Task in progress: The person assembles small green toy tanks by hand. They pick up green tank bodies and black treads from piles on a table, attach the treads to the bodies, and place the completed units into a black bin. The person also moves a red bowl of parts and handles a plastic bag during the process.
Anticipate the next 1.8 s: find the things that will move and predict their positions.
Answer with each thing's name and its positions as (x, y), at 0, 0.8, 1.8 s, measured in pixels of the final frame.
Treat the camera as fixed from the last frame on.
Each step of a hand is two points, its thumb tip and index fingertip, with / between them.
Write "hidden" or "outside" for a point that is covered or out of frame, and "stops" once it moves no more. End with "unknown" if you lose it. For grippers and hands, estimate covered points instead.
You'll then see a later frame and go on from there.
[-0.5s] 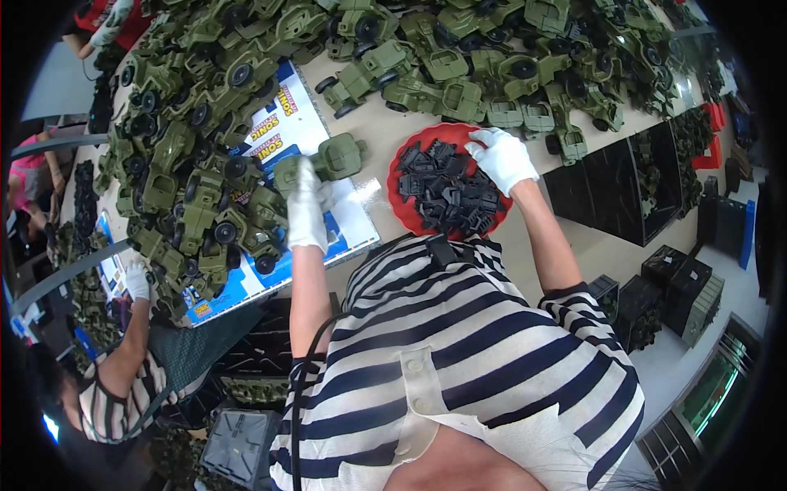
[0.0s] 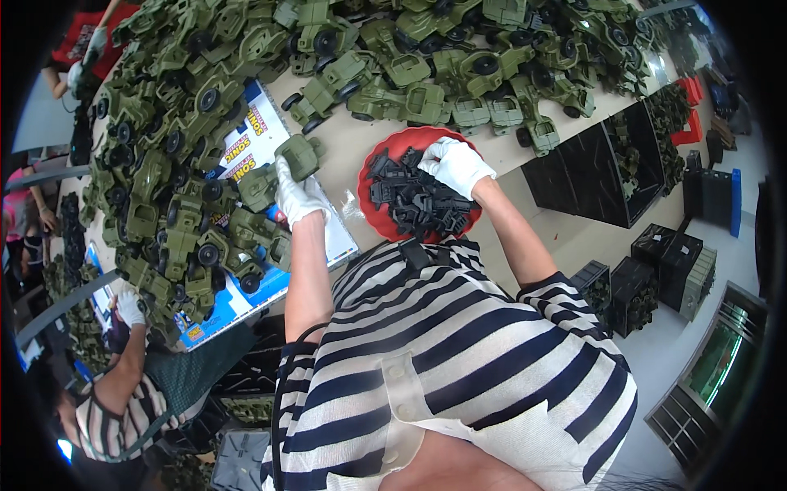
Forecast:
green toy jeep body: (278, 172) (270, 162) (349, 228)
small black plastic part: hidden (425, 155) (366, 145)
left hand: (273, 159)/(282, 153) (263, 151)/(266, 148) (355, 228)/(356, 203)
right hand: (422, 169)/(425, 159) (441, 154)/(432, 143) (392, 157)/(368, 136)

